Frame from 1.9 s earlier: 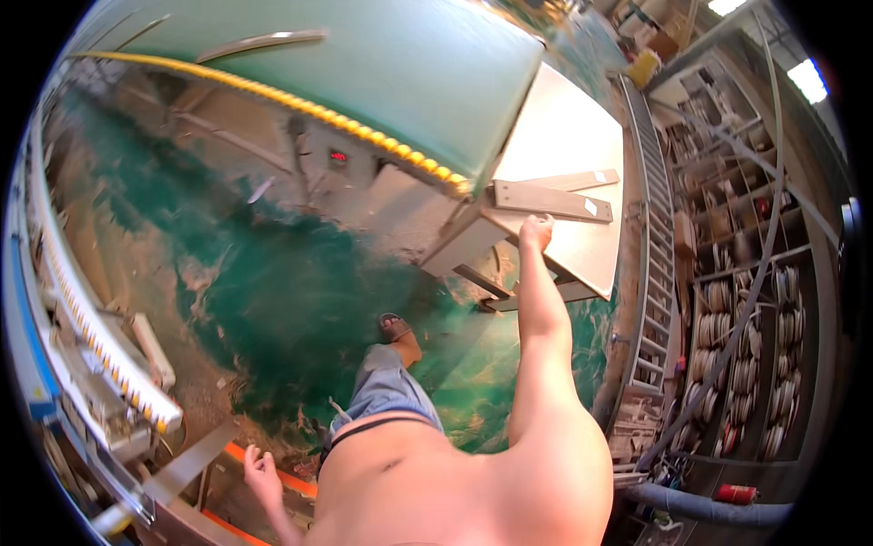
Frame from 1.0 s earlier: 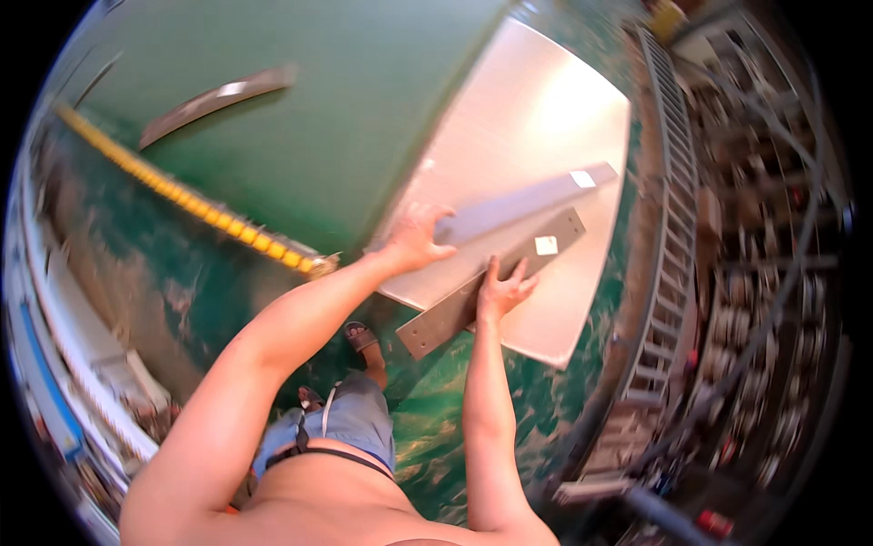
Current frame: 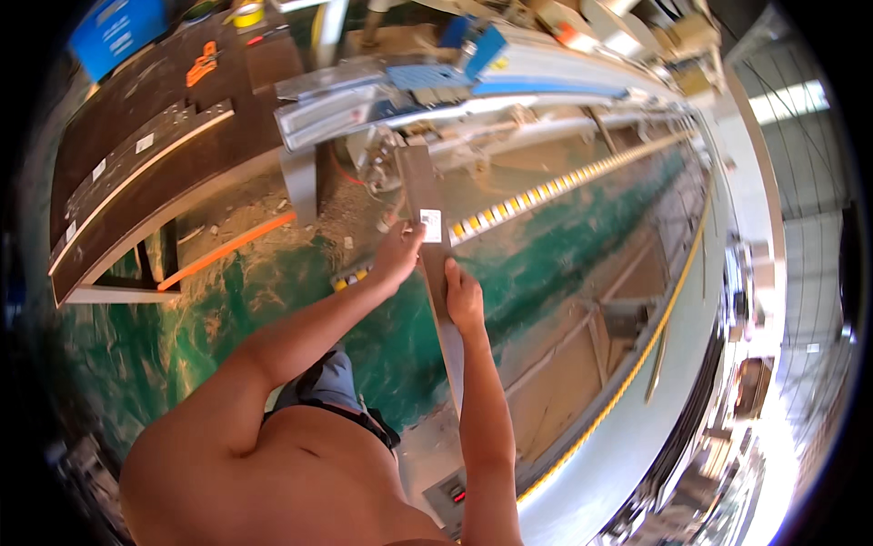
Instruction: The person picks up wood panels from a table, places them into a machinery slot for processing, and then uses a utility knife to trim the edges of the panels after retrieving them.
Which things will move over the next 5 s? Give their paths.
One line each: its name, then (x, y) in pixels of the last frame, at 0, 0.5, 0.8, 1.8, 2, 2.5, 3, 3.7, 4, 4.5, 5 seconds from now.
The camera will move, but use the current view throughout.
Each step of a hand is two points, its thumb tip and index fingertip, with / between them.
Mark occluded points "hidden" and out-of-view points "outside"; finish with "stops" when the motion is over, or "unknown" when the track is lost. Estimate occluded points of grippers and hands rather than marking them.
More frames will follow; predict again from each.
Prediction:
narrow brown wood panel with label: (438, 273) (435, 206) (428, 201) (508, 182) (511, 189) (612, 149) stops
short brown wood panel with diamond label: (656, 366) (656, 366) (656, 366) (656, 366) (656, 366) (656, 366) (489, 529) (541, 278) (432, 202) (431, 175) (478, 150)
left hand: (427, 233)/(427, 236) (393, 139)/(392, 149) (387, 138)/(389, 149) (452, 126)/(451, 136) (459, 122)/(459, 131) (507, 162)/(504, 172) (429, 274)/(426, 270) (534, 258)/(527, 261) (399, 161)/(406, 170) (392, 137)/(393, 149) (411, 135)/(412, 145)
right hand: (456, 265)/(451, 282) (428, 155)/(428, 175) (407, 128)/(399, 144) (466, 117)/(459, 135) (476, 111)/(468, 127) (558, 249)/(559, 246) (502, 525)/(484, 532) (540, 338)/(561, 310) (437, 244)/(441, 202) (418, 136)/(417, 144) (439, 126)/(435, 148)

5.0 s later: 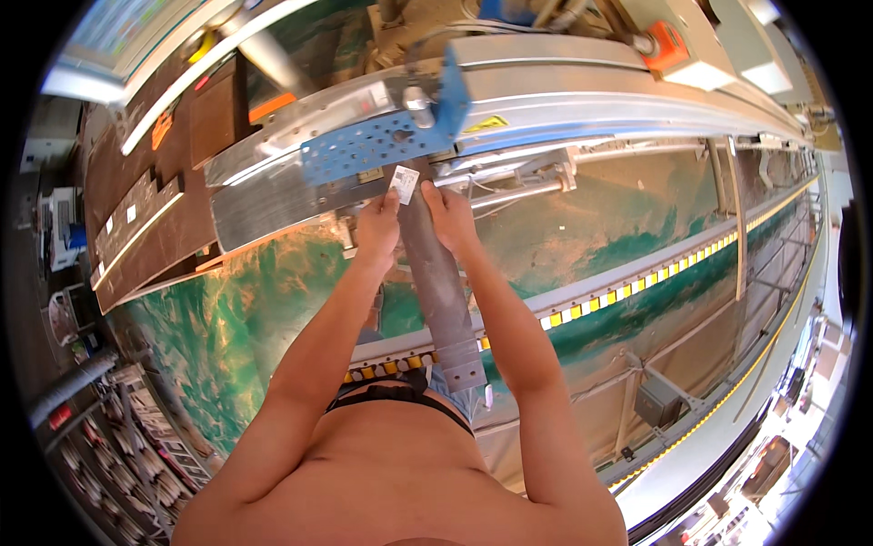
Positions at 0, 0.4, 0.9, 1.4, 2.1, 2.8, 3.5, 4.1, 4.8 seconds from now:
short brown wood panel with tilted label: hidden hidden hidden outside outside outside (206, 317) (157, 222) (162, 222)
short brown wood panel with label: hidden hidden hidden outside outside outside (135, 377) (119, 313) (311, 311)
short brown wood panel with diamond label: (435, 273) (517, 268) (583, 281) (726, 223) stops
left hand: (392, 192)/(402, 199) (440, 179)/(443, 185) (466, 134)/(467, 141) (410, 433)/(410, 426) (369, 453)/(373, 445) (363, 473)/(365, 465) (235, 320)/(244, 317) (195, 248)/(211, 240) (358, 196)/(374, 205)
right hand: (428, 185)/(430, 207) (478, 173)/(476, 195) (558, 219)/(559, 214) (372, 520)/(371, 518) (315, 521)/(304, 527) outside (233, 321)/(218, 295) (254, 281)/(238, 248) (391, 272)/(416, 245)

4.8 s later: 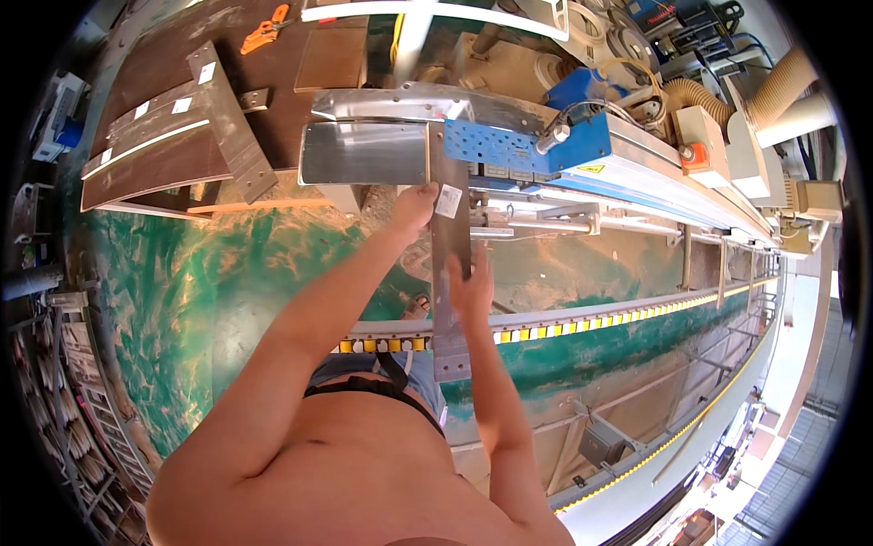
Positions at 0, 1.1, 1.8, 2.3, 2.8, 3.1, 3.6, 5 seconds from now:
short brown wood panel with tilted label: (229, 120) (229, 120) (229, 120) (229, 120) (258, 199) (297, 233) (443, 254) (598, 279)
short brown wood panel with label: (450, 253) (581, 248) (634, 282) stops
left hand: (437, 185)/(443, 198) (496, 198)/(494, 207) (536, 207)/(530, 216) (242, 183)/(255, 183) (318, 282)/(320, 266) (307, 251)/(319, 247) (439, 192)/(443, 208) (531, 190)/(526, 195)
right hand: (453, 259)/(477, 242) (532, 197)/(519, 213) (612, 246)/(608, 244) (434, 273)/(432, 260) (282, 178)/(297, 170) (328, 203)/(348, 222) (470, 228)/(469, 242) (564, 203)/(549, 215)

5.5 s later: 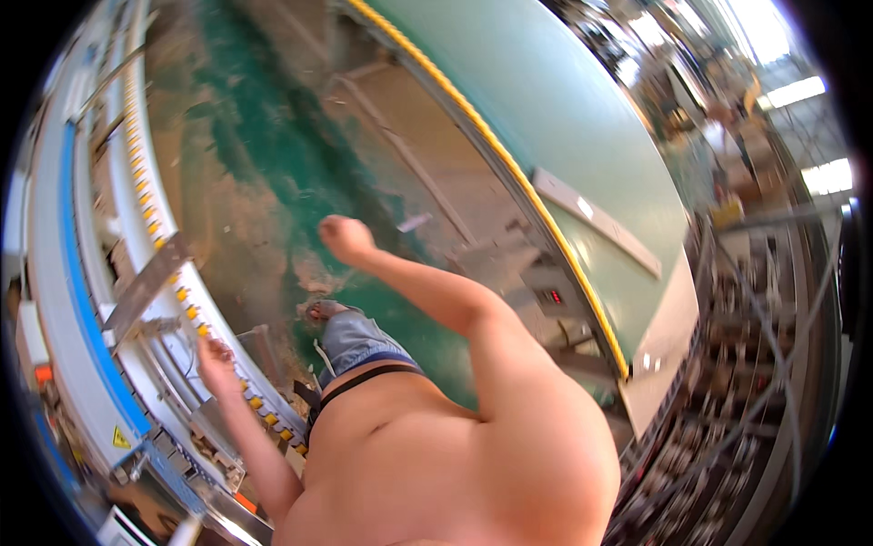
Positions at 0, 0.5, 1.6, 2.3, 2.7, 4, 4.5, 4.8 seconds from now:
long narrow brown wood panel: hidden (667, 360) (651, 404) (654, 306) (430, 403) (257, 429) (228, 426) (208, 397)
long brown wood panel with label: (597, 221) (597, 221) (623, 316) hidden hidden hidden hidden hidden
left hand: (207, 344)/(217, 342) (410, 340)/(410, 339) (603, 341)/(615, 320) (578, 289)/(567, 284) (302, 409)/(305, 392) (220, 462)/(224, 450) (210, 450)/(215, 437) (195, 428)/(200, 415)
right hand: (325, 241)/(324, 238) (608, 354)/(607, 351) (607, 407)/(620, 415) (631, 354)/(641, 344) (501, 367)/(496, 361) (203, 447)/(215, 438) (191, 438)/(208, 428) (176, 419)/(192, 408)

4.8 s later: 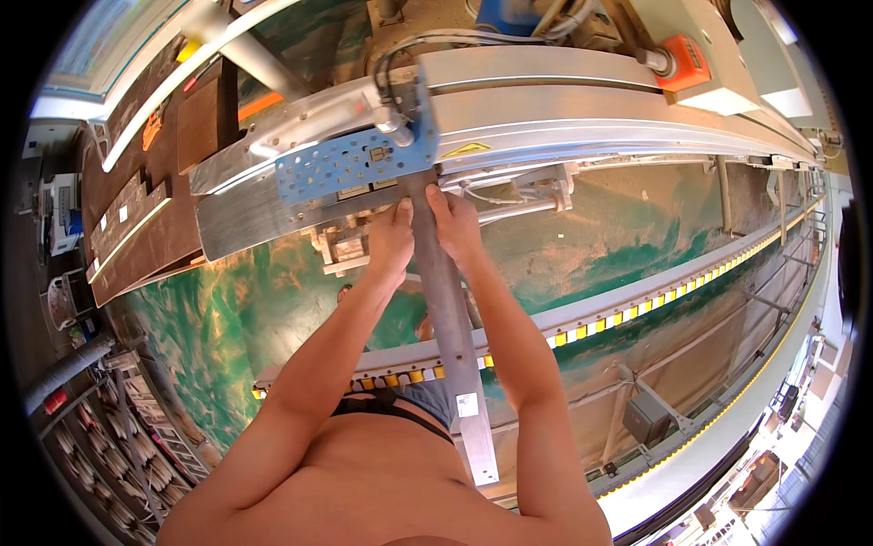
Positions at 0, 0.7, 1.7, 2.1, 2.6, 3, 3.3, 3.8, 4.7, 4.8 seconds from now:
long narrow brown wood panel: (449, 317) (521, 277) (727, 297) stops
long brown wood panel with label: hidden hidden outside (303, 545) (305, 533) outside (351, 523) (336, 356) (345, 329) (357, 329)
left hand: (407, 204)/(418, 212) (501, 160)/(501, 171) (399, 393)/(394, 385) (343, 341)/(342, 334) (356, 423)/(350, 412) (378, 443)/(389, 425) (401, 422)/(413, 402) (346, 208)/(361, 218) (344, 219)/(355, 229) (352, 219)/(361, 230)
right hand: (433, 191)/(432, 210) (528, 151)/(525, 165) (348, 512)/(346, 509) (305, 525)/(298, 526) (308, 522)/(299, 526) (335, 541)/outside (350, 505)/(363, 515) (392, 431)/(403, 428) (374, 204)/(379, 215) (379, 204)/(383, 219)

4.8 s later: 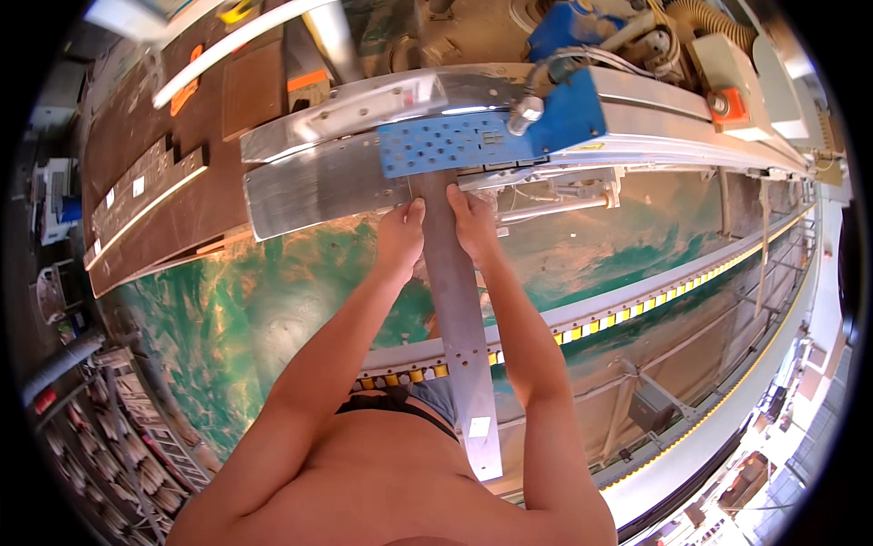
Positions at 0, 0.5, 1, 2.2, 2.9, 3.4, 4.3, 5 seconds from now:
long brown wood panel with diamond label: (309, 545) (309, 545) (309, 545) (309, 545) (308, 534) (285, 498) (420, 402) (449, 326)
long brown wood panel with label: (456, 307) (547, 286) (599, 301) (684, 364) stops
left hand: (424, 201)/(427, 214) (478, 191)/(482, 203) (538, 167)/(532, 177) (423, 357)/(423, 349) (403, 438)/(405, 429) (376, 447)/(376, 439) (420, 290)/(427, 295) (418, 169)/(418, 186)
right hand: (456, 188)/(449, 204) (514, 180)/(506, 199) (568, 163)/(555, 177) (349, 517)/(349, 518) (304, 507)/(292, 516) (272, 494)/(268, 476) (447, 428)/(445, 432) (473, 249)/(480, 243)

